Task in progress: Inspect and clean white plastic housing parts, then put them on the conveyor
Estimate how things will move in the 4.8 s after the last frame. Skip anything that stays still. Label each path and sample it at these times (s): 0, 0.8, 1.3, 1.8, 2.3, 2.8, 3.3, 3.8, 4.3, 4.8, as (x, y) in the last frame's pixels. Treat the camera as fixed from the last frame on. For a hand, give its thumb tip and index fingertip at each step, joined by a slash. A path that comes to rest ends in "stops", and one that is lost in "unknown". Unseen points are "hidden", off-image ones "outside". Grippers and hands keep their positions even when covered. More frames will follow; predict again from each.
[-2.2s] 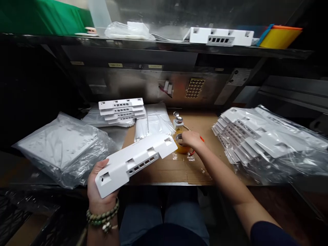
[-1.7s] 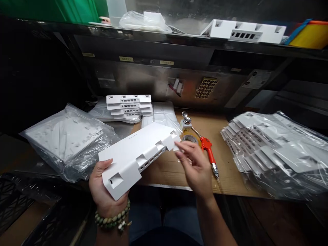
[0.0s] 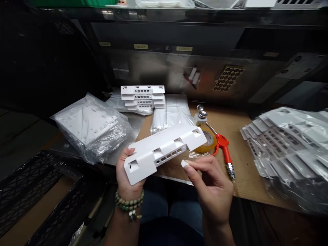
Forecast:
white plastic housing: (164, 150) (153, 144) (156, 143) (167, 153) (164, 158) (163, 162) (177, 154) (181, 147) (183, 148) (178, 148)
small white cleaning sponge: (184, 164) (138, 176) (174, 174) hidden hidden hidden (220, 144) (219, 140) (223, 142) (232, 147)
left hand: (136, 149)/(145, 139) (129, 140)/(147, 132) (110, 140)/(136, 129) (113, 144)/(143, 132) (99, 154)/(136, 134) (88, 164)/(126, 137) (142, 142)/(149, 142) (150, 145)/(155, 143) (154, 154)/(160, 151) (123, 135)/(140, 131)
right hand: (188, 167)/(187, 165) (148, 183)/(142, 177) (176, 173)/(175, 169) (205, 150)/(200, 148) (211, 152)/(203, 148) (211, 154)/(205, 150) (222, 146)/(217, 143) (221, 138)/(216, 138) (225, 141)/(217, 144) (237, 148)/(226, 146)

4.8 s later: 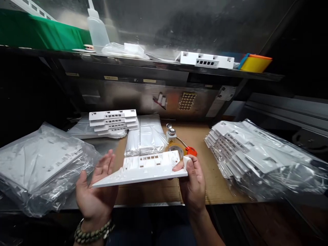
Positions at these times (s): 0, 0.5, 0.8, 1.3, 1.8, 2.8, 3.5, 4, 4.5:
white plastic housing: (146, 171) (138, 163) (138, 163) (133, 165) (120, 169) (127, 197) (132, 190) (139, 193) (102, 196)
small white cleaning sponge: (187, 161) (182, 155) (113, 203) (122, 203) (168, 170) (166, 153) (175, 153) (140, 162) (173, 152)
left hand: (86, 168)/(108, 159) (108, 167)/(125, 147) (123, 171)/(130, 146) (118, 173)/(116, 147) (77, 183)/(94, 150) (83, 215)/(88, 177) (103, 210)/(111, 167) (130, 211)/(125, 165) (44, 212)/(57, 186)
right hand: (190, 161)/(185, 160) (180, 160)/(180, 154) (118, 211)/(108, 207) (125, 206)/(117, 204) (171, 173)/(167, 170) (169, 156)/(166, 153) (176, 155)/(174, 152) (144, 168)/(134, 164) (173, 150)/(173, 151)

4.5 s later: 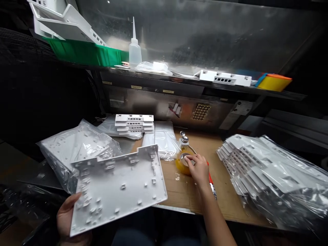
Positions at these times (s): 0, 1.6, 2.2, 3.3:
white plastic housing: (120, 188) (156, 163) (153, 170) (187, 160)
clear plastic bag: (163, 138) (163, 138) (167, 131) (161, 139)
left hand: (82, 189)/(88, 172) (168, 144)/(167, 146) (171, 150)/(169, 147) (169, 141)/(171, 133)
right hand: (186, 157)/(186, 157) (181, 152)/(171, 154) (179, 157)/(169, 156) (210, 170)/(202, 164)

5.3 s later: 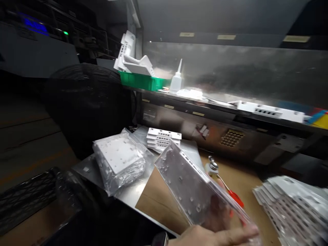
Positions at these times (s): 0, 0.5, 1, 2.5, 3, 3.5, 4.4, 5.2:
white plastic housing: (165, 134) (165, 134) (165, 134) (162, 175) (184, 199) (176, 200) (192, 195) (186, 201)
clear plastic bag: hidden hidden (119, 151) (112, 153) stops

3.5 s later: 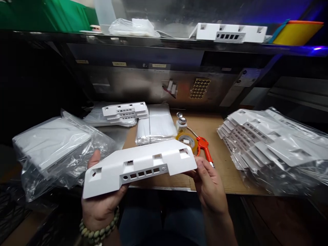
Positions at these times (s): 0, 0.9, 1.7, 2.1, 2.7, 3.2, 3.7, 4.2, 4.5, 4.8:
white plastic housing: (139, 166) (153, 156) (148, 163) (144, 166) (144, 170) (160, 167) (153, 168) (139, 153) (135, 151) (138, 149)
small white cleaning sponge: (187, 142) (187, 142) (187, 142) (187, 142) (187, 142) (187, 142) (187, 136) (187, 129) (187, 124) (183, 120)
left hand: (98, 154)/(124, 146) (84, 161)/(117, 142) (62, 184)/(99, 154) (76, 167)/(111, 142) (128, 172)/(125, 164) (134, 175)/(139, 172) (110, 157)/(129, 147) (112, 158)/(122, 145) (107, 153)/(119, 144) (112, 152)/(121, 142)
right hand: (197, 161)/(188, 161) (200, 159)/(191, 158) (197, 167)/(192, 169) (198, 167)/(190, 169) (196, 167)/(195, 151) (197, 166)/(195, 160) (192, 182)/(187, 183) (185, 141)/(186, 142) (186, 125)/(187, 126) (184, 119)/(183, 120)

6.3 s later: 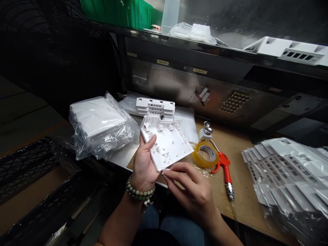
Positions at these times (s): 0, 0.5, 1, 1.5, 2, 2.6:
white plastic housing: (166, 141) (166, 142) (158, 144) (158, 147) (157, 151) (161, 171)
small white cleaning sponge: (165, 172) (182, 164) (210, 155) (210, 160) (209, 155) (212, 142)
left hand: (157, 135)/(147, 124) (148, 135)/(151, 127) (129, 140)/(144, 131) (127, 139)/(150, 138) (127, 143)/(142, 132) (134, 159)/(143, 147)
right hand: (170, 179)/(162, 173) (188, 167)/(185, 162) (215, 161)/(214, 156) (215, 163)/(214, 158) (215, 161)/(212, 156) (219, 146)/(215, 142)

